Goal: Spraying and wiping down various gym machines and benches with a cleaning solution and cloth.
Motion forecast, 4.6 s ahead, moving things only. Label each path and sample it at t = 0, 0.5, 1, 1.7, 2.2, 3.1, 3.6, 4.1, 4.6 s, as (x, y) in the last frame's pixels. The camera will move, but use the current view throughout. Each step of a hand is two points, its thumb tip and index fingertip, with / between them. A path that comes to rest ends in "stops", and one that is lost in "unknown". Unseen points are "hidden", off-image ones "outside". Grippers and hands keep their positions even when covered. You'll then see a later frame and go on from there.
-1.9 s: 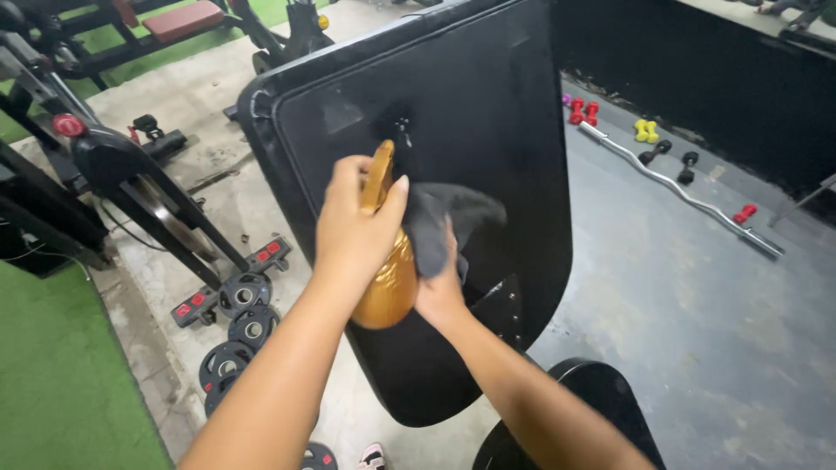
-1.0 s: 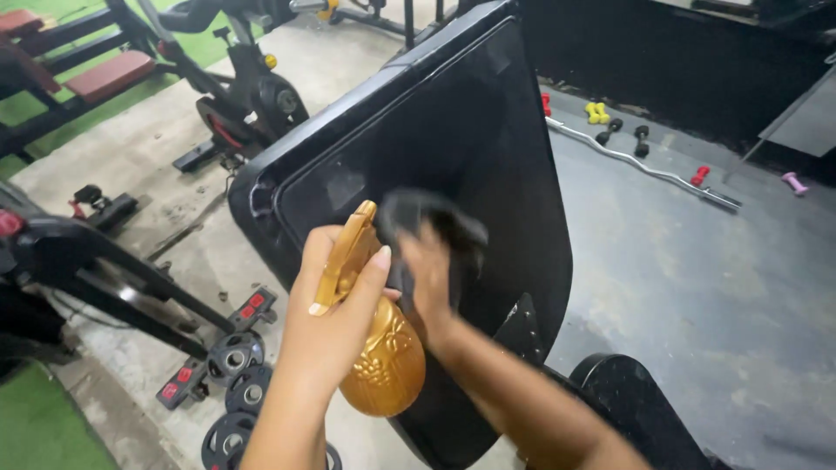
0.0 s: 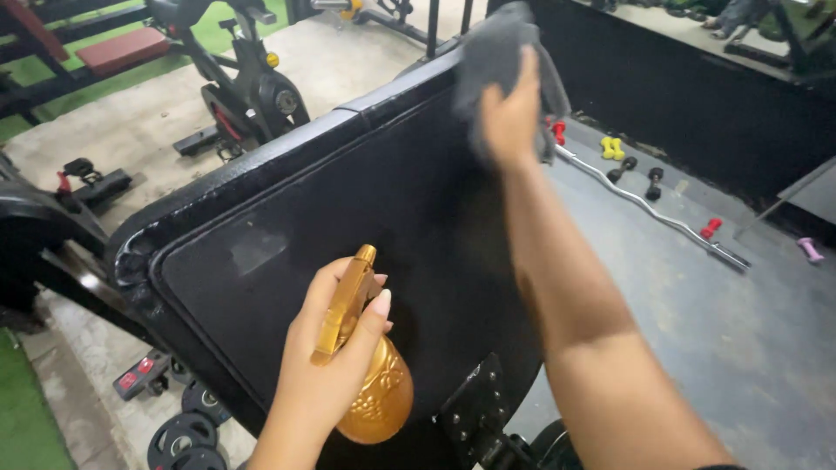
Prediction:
gold spray bottle: (366, 359) (336, 383) outside outside outside outside outside outside outside
dark gray cleaning cloth: (507, 81) (446, 109) (251, 230) (279, 319) (230, 309) (324, 361) (392, 399) (425, 451) (424, 413)
left hand: (384, 300)/(369, 267) (344, 316)/(328, 292) (220, 398)/(190, 382) outside/(135, 456) outside outside outside outside outside/(306, 463)
right hand: (489, 94)/(523, 47) (440, 123)/(455, 74) (218, 308)/(190, 256) (258, 374)/(258, 332) (221, 353)/(209, 301) (293, 398)/(314, 365) (363, 414)/(396, 395) (398, 455)/(417, 439) (399, 415)/(431, 409)

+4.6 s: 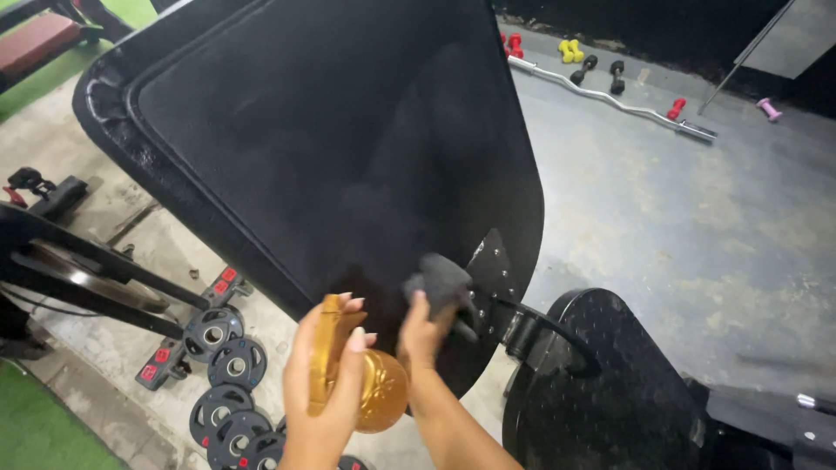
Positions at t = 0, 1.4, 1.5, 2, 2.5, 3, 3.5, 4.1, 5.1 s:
gold spray bottle: (363, 373) (388, 323) (378, 316) (391, 267) (452, 235) (467, 232) (463, 264) (437, 315) (442, 381)
dark gray cleaning cloth: (441, 290) (490, 201) (502, 185) (480, 129) (518, 232) (535, 182) (506, 232) (484, 243) (467, 337)
left hand: (355, 339)/(343, 302) (390, 283)/(382, 252) (385, 273)/(378, 245) (406, 222)/(404, 195) (460, 203)/(450, 181) (464, 208)/(455, 190) (469, 238)/(458, 219) (445, 277)/(440, 255) (449, 356)/(447, 331)
right hand: (418, 294)/(447, 288) (477, 212)/(497, 189) (491, 180)/(503, 173) (487, 139)/(485, 130) (517, 229)/(524, 227) (530, 182)/(537, 179) (502, 238)/(522, 235) (469, 258)/(501, 239) (447, 362)/(442, 348)

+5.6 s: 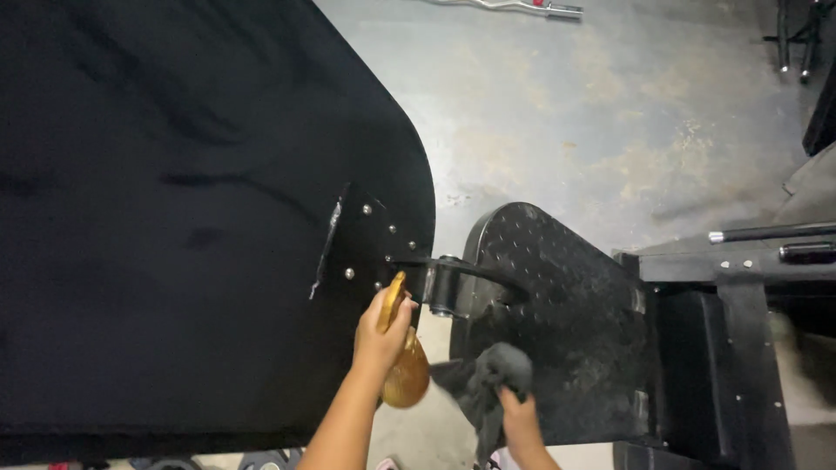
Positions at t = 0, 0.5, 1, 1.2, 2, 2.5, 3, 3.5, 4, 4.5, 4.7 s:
gold spray bottle: (402, 352) (396, 344) (381, 368) (396, 364) (406, 354) (406, 356) (431, 311) (433, 318) (422, 336) (422, 349) (421, 351)
dark gray cleaning cloth: (486, 385) (462, 268) (447, 269) (485, 281) (436, 275) (507, 291) (481, 316) (491, 305) (475, 293) (463, 309) (473, 289)
left hand: (407, 304)/(405, 293) (400, 296)/(383, 283) (382, 320)/(360, 306) (398, 318)/(379, 301) (405, 315)/(382, 287) (410, 322)/(398, 285) (437, 307)/(432, 254) (438, 302)/(429, 251) (425, 321)/(412, 273) (426, 332)/(410, 285) (425, 334)/(410, 285)
right hand: (499, 384)/(497, 379) (441, 286)/(424, 243) (425, 261)/(419, 251) (486, 295)/(481, 255) (420, 296)/(415, 250) (509, 304)/(525, 275) (460, 339)/(479, 301) (463, 321)/(482, 294) (450, 303)/(474, 265) (443, 338)/(443, 290) (451, 318)/(463, 284)

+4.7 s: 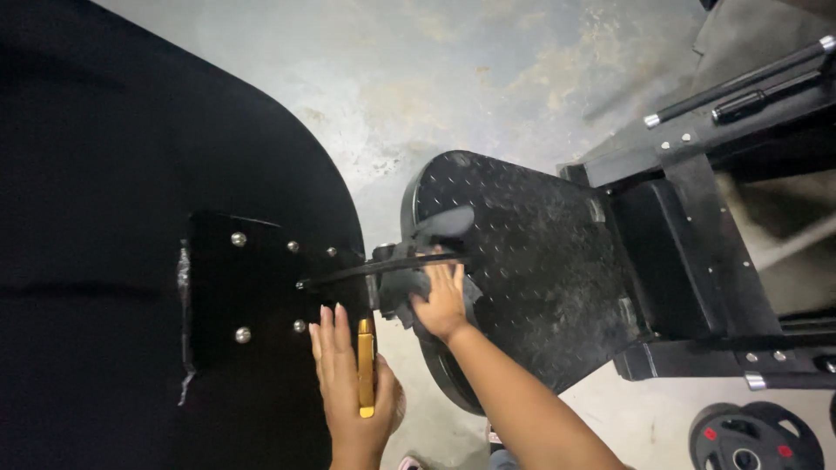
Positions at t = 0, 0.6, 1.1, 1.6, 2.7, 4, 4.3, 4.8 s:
gold spray bottle: (379, 385) (406, 384) (449, 405) (478, 400) (570, 351) (468, 164) (471, 175) (467, 177)
dark gray cleaning cloth: (427, 265) (429, 275) (551, 357) (508, 366) (624, 316) (468, 206) (512, 211) (447, 155)
left hand: (379, 359)/(336, 308) (409, 362)/(371, 315) (455, 384)/(425, 327) (479, 377)/(481, 335) (551, 301)/(539, 302) (470, 149)/(450, 102) (474, 156)/(451, 116) (477, 166)/(463, 136)
right hand: (414, 306)/(414, 265) (421, 322)/(419, 281) (529, 356)/(550, 347) (501, 396)/(527, 371) (637, 311)/(645, 306) (457, 256)/(450, 221) (499, 216)/(514, 197) (433, 184)/(433, 145)

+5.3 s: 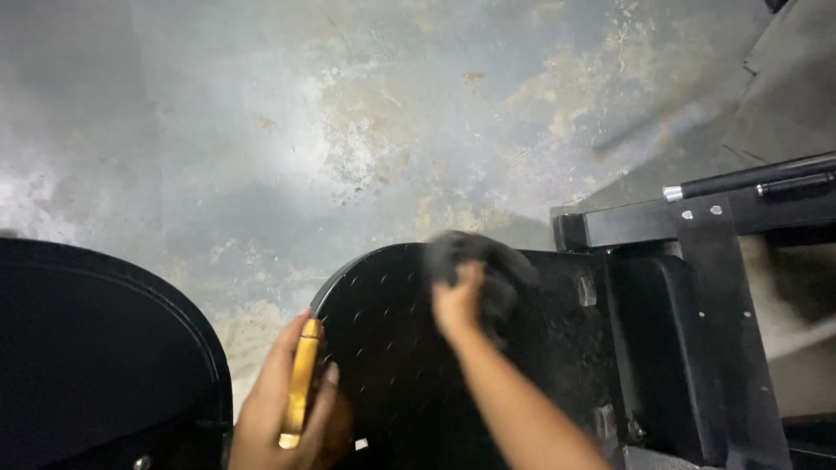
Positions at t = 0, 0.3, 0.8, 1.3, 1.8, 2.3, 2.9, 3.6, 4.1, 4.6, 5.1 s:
gold spray bottle: (317, 407) (259, 418) outside outside outside outside (520, 436) (522, 379) (499, 363) (490, 353) (527, 375)
dark gray cleaning cloth: (478, 274) (325, 316) (457, 350) (499, 410) (496, 423) outside (523, 346) (547, 315) (582, 272) (595, 263) (555, 338)
left hand: (330, 371)/(303, 304) (236, 382)/(200, 332) outside/(183, 404) outside outside/(542, 436) (543, 440)/(530, 425) (514, 411)/(511, 364) (513, 355)/(506, 311) (489, 347)/(477, 304) (478, 332)/(465, 301) (513, 349)/(506, 306)
right hand: (439, 278)/(459, 260) (323, 397)/(300, 355) (434, 382)/(468, 341) (481, 454)/(507, 418) outside/(499, 469) outside (492, 375)/(506, 340) (518, 336)/(530, 304) (555, 266)/(577, 255) (585, 278)/(593, 266) (529, 367)/(539, 339)

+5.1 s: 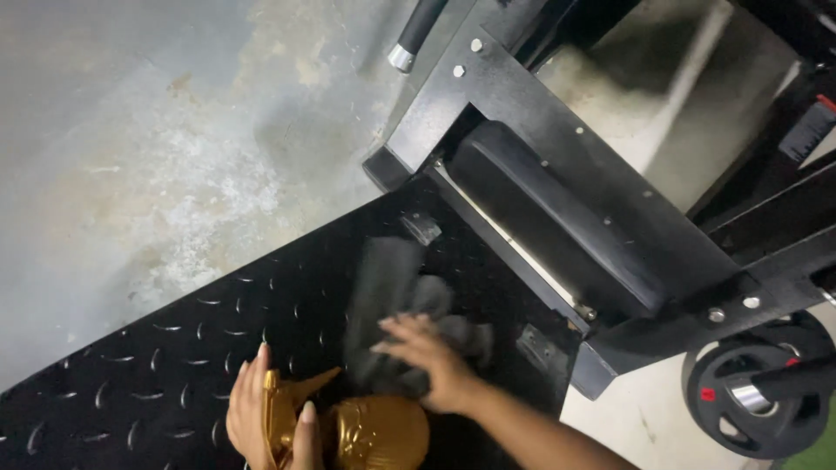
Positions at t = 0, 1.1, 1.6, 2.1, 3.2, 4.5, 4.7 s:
gold spray bottle: (353, 426) outside outside outside outside hidden hidden
dark gray cleaning cloth: (408, 320) (528, 397) (480, 449) (506, 357) outside outside outside
left hand: (312, 405)/(259, 357) outside outside outside outside unknown
right hand: (398, 380)/(387, 338) (513, 461)/(532, 417) outside (489, 406)/(500, 366) outside outside outside

